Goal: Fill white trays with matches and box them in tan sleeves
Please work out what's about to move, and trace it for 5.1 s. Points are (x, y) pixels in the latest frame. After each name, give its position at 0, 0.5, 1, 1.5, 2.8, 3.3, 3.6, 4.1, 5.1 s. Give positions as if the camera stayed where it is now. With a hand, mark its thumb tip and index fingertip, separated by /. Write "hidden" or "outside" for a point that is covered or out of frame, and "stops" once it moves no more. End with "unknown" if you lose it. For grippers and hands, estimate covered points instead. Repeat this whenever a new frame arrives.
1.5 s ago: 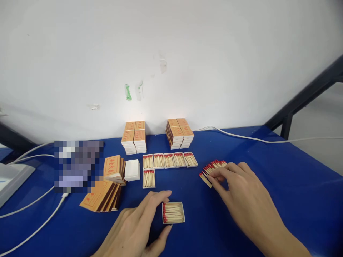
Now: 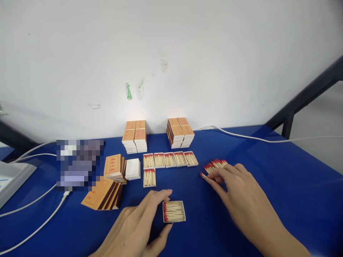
white tray filled with matches: (174, 211) (174, 211) (170, 210) (171, 209) (170, 212) (171, 210) (171, 210) (170, 209) (170, 194)
small bunch of red-tipped matches: (206, 178) (199, 187) (169, 209) hidden hidden hidden hidden hidden hidden
left hand: (161, 220)/(171, 192) (162, 222)/(170, 193) (163, 214)/(170, 191) (164, 212)/(169, 190) (163, 223)/(167, 188) (163, 220)/(167, 188) stops
right hand: (209, 173)/(210, 182) (202, 185)/(202, 194) (180, 211)/(177, 215) (180, 205)/(178, 217) (187, 213)/(176, 192) (214, 173)/(212, 175) (213, 173)/(214, 177) (213, 173)/(216, 181) (180, 199)/(176, 209)

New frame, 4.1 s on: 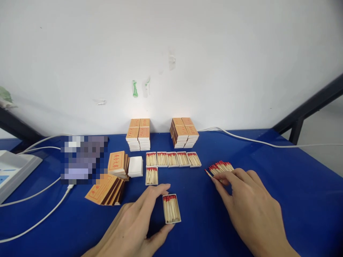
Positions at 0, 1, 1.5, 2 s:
white tray filled with matches: (171, 208) (172, 193) (166, 178) (164, 176)
right hand: (217, 175)/(219, 183) (182, 199)/(178, 209) (173, 184)/(172, 193) (172, 183)/(169, 190)

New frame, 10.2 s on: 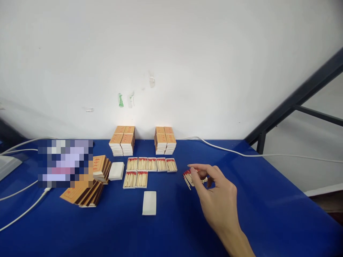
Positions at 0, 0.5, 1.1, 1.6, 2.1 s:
right hand: (193, 169)/(189, 168) (192, 169)/(189, 168) (192, 169)/(189, 167) (182, 173)/(179, 174) (191, 180)/(190, 181)

